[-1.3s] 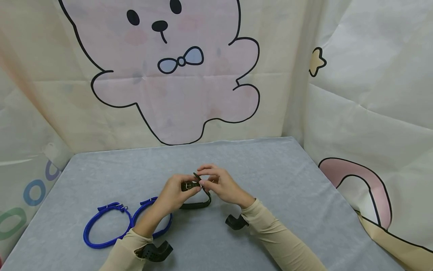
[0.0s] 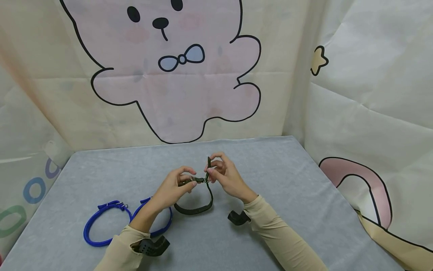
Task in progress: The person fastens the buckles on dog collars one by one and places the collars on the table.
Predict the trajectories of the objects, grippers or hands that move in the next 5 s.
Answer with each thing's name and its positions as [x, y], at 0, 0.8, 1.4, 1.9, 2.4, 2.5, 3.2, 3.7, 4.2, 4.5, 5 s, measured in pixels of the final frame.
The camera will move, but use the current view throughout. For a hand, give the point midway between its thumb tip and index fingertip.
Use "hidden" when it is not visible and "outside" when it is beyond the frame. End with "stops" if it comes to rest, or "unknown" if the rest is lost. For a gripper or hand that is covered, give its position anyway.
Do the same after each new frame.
right hand: [210, 166] [203, 178] [203, 176] [200, 177] [196, 179] [196, 179] [199, 178] stops

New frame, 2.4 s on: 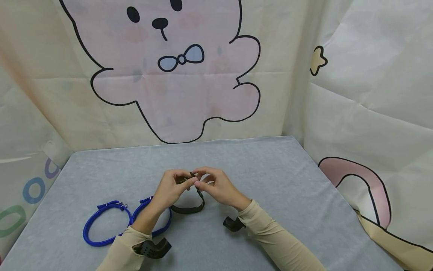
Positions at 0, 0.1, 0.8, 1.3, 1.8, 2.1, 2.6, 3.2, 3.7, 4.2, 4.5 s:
right hand: [195, 179] [195, 179] [199, 178] [198, 178] [198, 178] [198, 178] [199, 177] [204, 171] [206, 168] [210, 164] [211, 163]

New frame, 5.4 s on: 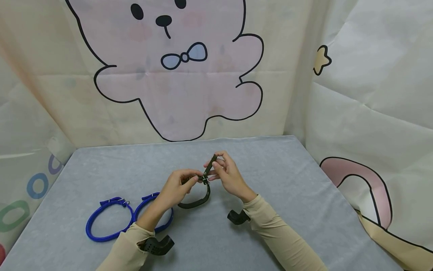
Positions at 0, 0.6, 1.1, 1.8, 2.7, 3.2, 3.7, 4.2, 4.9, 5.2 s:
left hand: [204, 177] [204, 178] [206, 182] [205, 183] [199, 181] [201, 180] [201, 180] [202, 180] [202, 178] [197, 170]
right hand: [214, 161] [212, 162] [207, 166] [203, 172] [206, 172] [205, 172] [205, 178] [205, 178] [202, 179] [203, 175]

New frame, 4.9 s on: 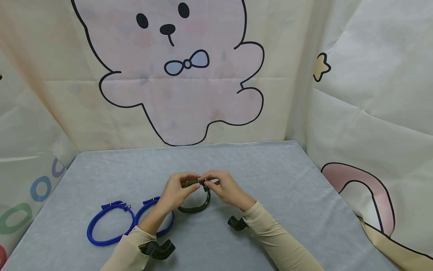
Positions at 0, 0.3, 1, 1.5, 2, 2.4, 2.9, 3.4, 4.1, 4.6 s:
dark green dog collar: [194, 196] [195, 193] [197, 191] [198, 197] [194, 201] [192, 205] [194, 211] stops
left hand: [203, 181] [198, 174] [190, 178] [189, 188] [187, 191] [187, 195] [187, 201] [187, 204] [187, 204] [187, 199]
right hand: [203, 182] [204, 179] [209, 177] [208, 182] [204, 188] [203, 193] [204, 199] [203, 203] [203, 202] [204, 197]

